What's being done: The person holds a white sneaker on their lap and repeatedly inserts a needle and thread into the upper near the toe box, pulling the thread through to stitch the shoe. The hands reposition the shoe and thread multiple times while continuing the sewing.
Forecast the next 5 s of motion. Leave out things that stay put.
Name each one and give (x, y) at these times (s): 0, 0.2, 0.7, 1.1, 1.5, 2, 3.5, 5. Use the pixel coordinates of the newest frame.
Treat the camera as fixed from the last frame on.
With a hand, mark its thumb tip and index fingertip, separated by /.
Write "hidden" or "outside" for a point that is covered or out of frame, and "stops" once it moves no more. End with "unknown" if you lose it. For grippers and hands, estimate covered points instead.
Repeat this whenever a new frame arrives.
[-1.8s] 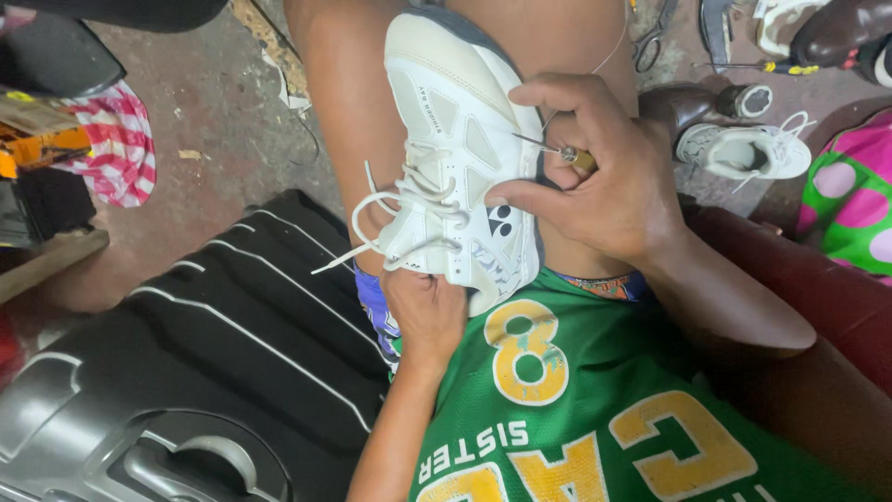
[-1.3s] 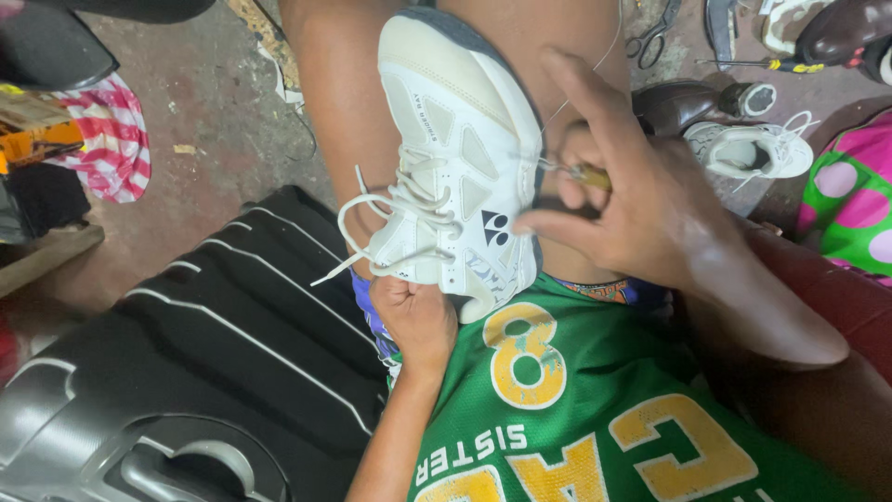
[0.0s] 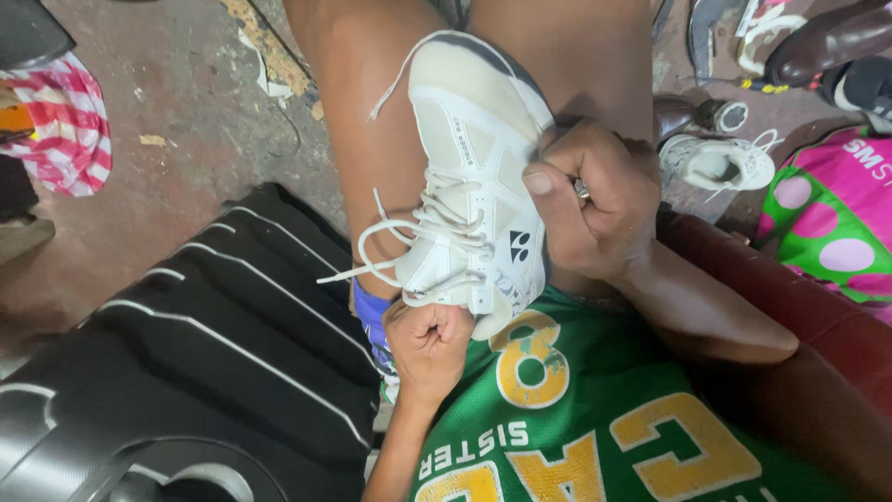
white sneaker with black logo: (481, 188) (470, 183) (466, 182) (462, 184) (467, 189) (467, 188) (499, 177) (470, 186)
wooden-handled stitching awl: (580, 188) (628, 109) (638, 143) (645, 169) (651, 189) (607, 164) (588, 151) (565, 154)
white sewing thread: (453, 36) (457, 34) (533, 73) (574, 122) (603, 118) (603, 118) (321, 312) hidden
left hand: (460, 297)/(446, 320) (450, 288)/(449, 300) (460, 327)/(458, 261) (445, 283)/(450, 201) (448, 278)/(452, 197) (453, 280)/(456, 202) (321, 319)/(307, 312) (470, 266)/(468, 203)
right hand: (533, 166)/(551, 175) (574, 126)/(578, 151) (660, 86)/(644, 125) (809, 95)/(766, 94) (613, 174)/(582, 153) (615, 188)/(582, 154) (587, 152)/(598, 143) (594, 164)/(576, 152)

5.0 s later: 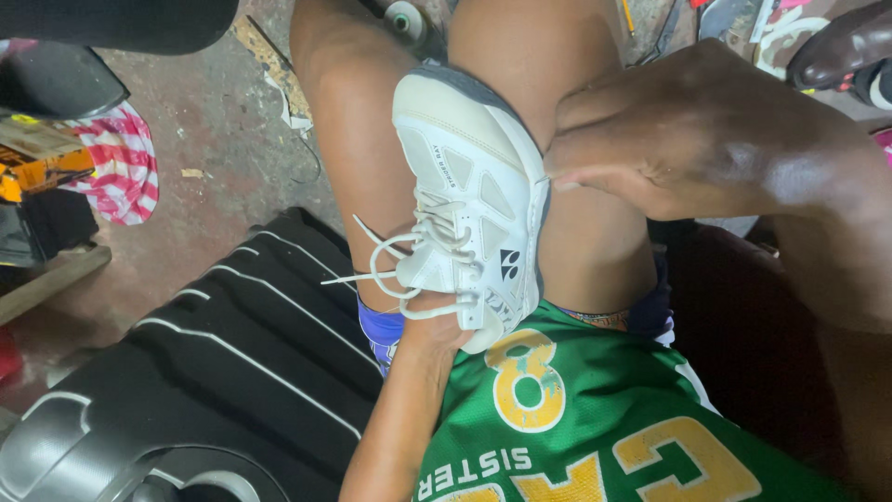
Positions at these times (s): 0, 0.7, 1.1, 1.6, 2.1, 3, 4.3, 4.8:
white sneaker with black logo: (471, 206) (475, 193) (473, 195) (454, 206) (471, 167) (450, 180) (487, 186) (474, 195)
wooden-handled stitching awl: (555, 179) (550, 171) (592, 161) hidden hidden hidden (591, 182) (573, 184)
white sewing thread: hidden hidden (564, 160) (568, 157) (592, 150) (593, 135) (573, 165) (527, 90)
left hand: (474, 281)/(475, 220) (471, 295)/(472, 206) (469, 288)/(463, 227) (368, 326)/(353, 318) (557, 184)/(555, 169) (597, 247)/(539, 96) (434, 298)/(423, 328) (385, 336)/(370, 327)
right hand: (584, 188)/(566, 176) (571, 172)/(562, 168) (571, 190)/(634, 157) (616, 178)/(697, 167) (578, 230)/(597, 185) (635, 157)/(644, 134) (519, 216)/(562, 129) (505, 218)/(533, 117)

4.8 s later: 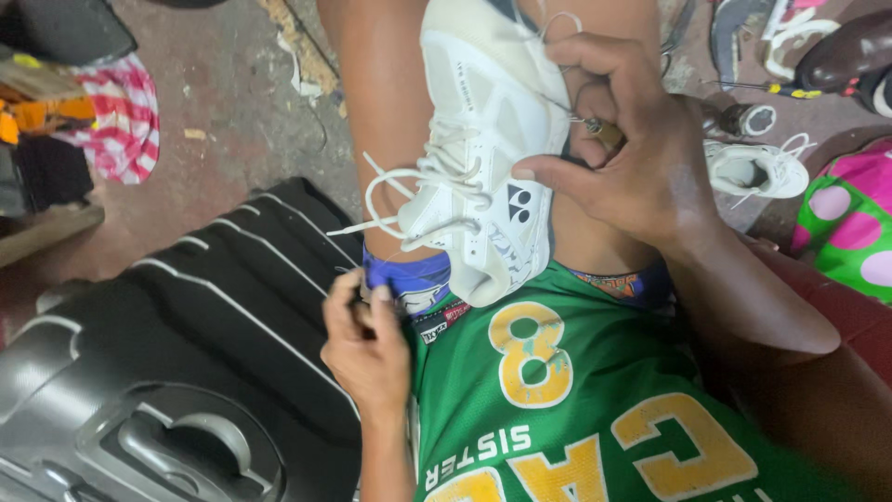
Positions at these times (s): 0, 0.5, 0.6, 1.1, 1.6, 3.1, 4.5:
wooden-handled stitching awl: (599, 128) (670, 123) (625, 131) (608, 15) outside (561, 126) (872, 6)
white sewing thread: (560, 28) (547, 31) (542, 28) outside (367, 8) hidden (612, 80)
left hand: (387, 291)/(372, 282) (467, 230)/(479, 229) (471, 226)/(482, 224) (464, 220)/(475, 212) (468, 223)/(483, 221) (483, 217)/(487, 195) (452, 259)/(462, 177)
right hand: (525, 165)/(566, 52) (604, 158)/(613, 41) (590, 162)/(580, 59) (562, 52)/outside (427, 27)/outside (512, 110)/(533, 116) outside

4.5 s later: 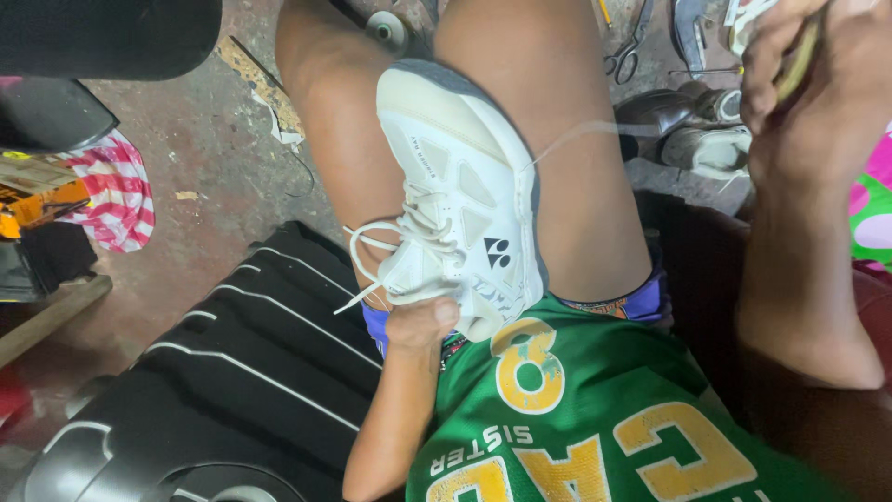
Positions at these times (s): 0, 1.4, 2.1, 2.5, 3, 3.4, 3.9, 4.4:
white sneaker with black logo: (457, 199) (465, 204) (457, 200) (467, 198) (490, 186) (496, 186) (491, 190) (475, 195)
wooden-handled stitching awl: (797, 59) (582, 164) (558, 157) (545, 153) (615, 141) (626, 136) (623, 138) (599, 149)
white sewing thread: (571, 134) (566, 227) (566, 227) (566, 227) (588, 232) (592, 232) (593, 231) (582, 225)
left hand: (447, 312)/(446, 229) (451, 304)/(456, 223) (464, 290)/(469, 230) (410, 331)/(426, 325) (404, 295)/(384, 290) (348, 329)/(343, 328) (412, 297)/(396, 290) (443, 292)/(458, 302)
right hand: (839, 14)/(767, 44) (586, 198)/(556, 158) (549, 162)/(551, 159) (552, 162)/(552, 153) (576, 144)/(576, 141) (576, 144)/(583, 140) (579, 139)/(583, 137) (570, 168)/(558, 150)

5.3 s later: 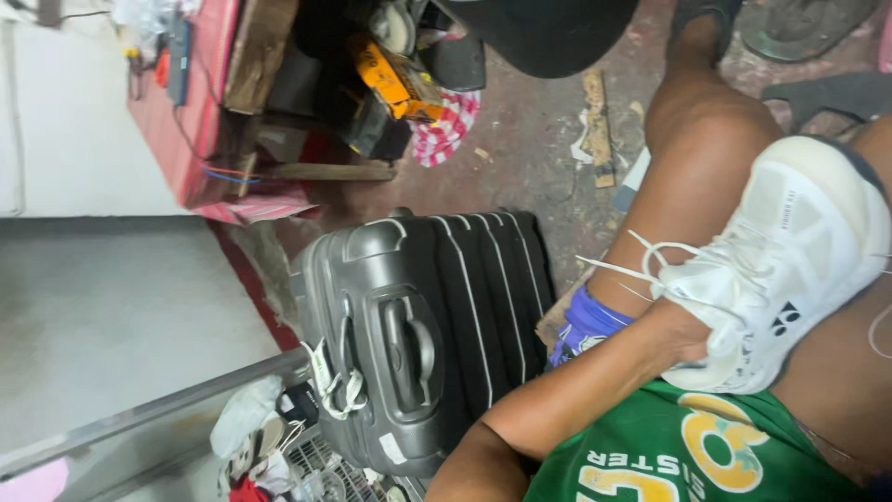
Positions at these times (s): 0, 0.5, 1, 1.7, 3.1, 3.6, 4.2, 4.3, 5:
white sneaker with black logo: (780, 262) (763, 237) (719, 220) (699, 221) (802, 201) stops
white sewing thread: (877, 335) (839, 313) (794, 287) (838, 245) (822, 191) outside (810, 182) (798, 185) (810, 153)
left hand: (761, 279)/(777, 265) (759, 258)/(769, 235) (701, 256)/(711, 230) (613, 296)/(629, 287) (771, 191)/(814, 143) (815, 247)/(881, 143) (829, 267)/(869, 116) (823, 269)/(858, 118) (794, 231)/(786, 130)
right hand: (726, 139)/(715, 120) (780, 162)/(771, 143) (853, 242)/(863, 221) outside (888, 207)/outside outside (819, 249)/(864, 217) (820, 248)/(860, 210) (863, 178)/(887, 149)

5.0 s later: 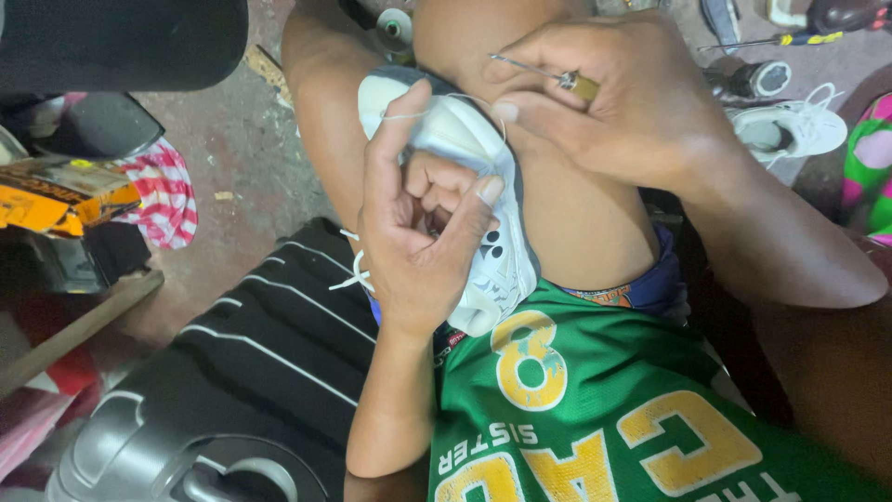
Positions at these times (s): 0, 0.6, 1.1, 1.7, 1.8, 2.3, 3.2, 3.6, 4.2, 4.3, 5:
white sneaker with black logo: (453, 199) (453, 199) (453, 199) (453, 199) (453, 199) (453, 199) (440, 226) (439, 193) (439, 181) stops
wooden-handled stitching awl: (576, 85) (763, 94) (528, 172) (657, 86) (586, 177) (607, 128) (547, 147) (580, 159) (589, 132) (600, 126) (613, 151)
white sewing thread: (467, 100) (573, 95) (433, 181) (508, 95) (523, 103) (549, 133) (525, 118) (486, 66) (529, 150) (532, 148) (539, 150)
left hand: (494, 188)/(422, 101) (488, 169)/(432, 78) (548, 205)/(448, 87) (561, 210)/(449, 82) (550, 207)/(453, 88) (422, 321)/(420, 308) (389, 350)/(390, 353) (443, 277)/(448, 263) (429, 251)/(435, 241) (430, 251)/(428, 236) (447, 252)/(458, 240)
right hand: (511, 110)/(512, 70) (704, 124)/(684, 148) (490, 176)/(500, 152) (632, 127)/(628, 81) (596, 160)/(580, 114) (573, 162)/(571, 79) (480, 191)/(488, 101) (553, 206)/(514, 82) (539, 156)/(549, 141) (542, 143)/(558, 136) (570, 164)/(572, 157)

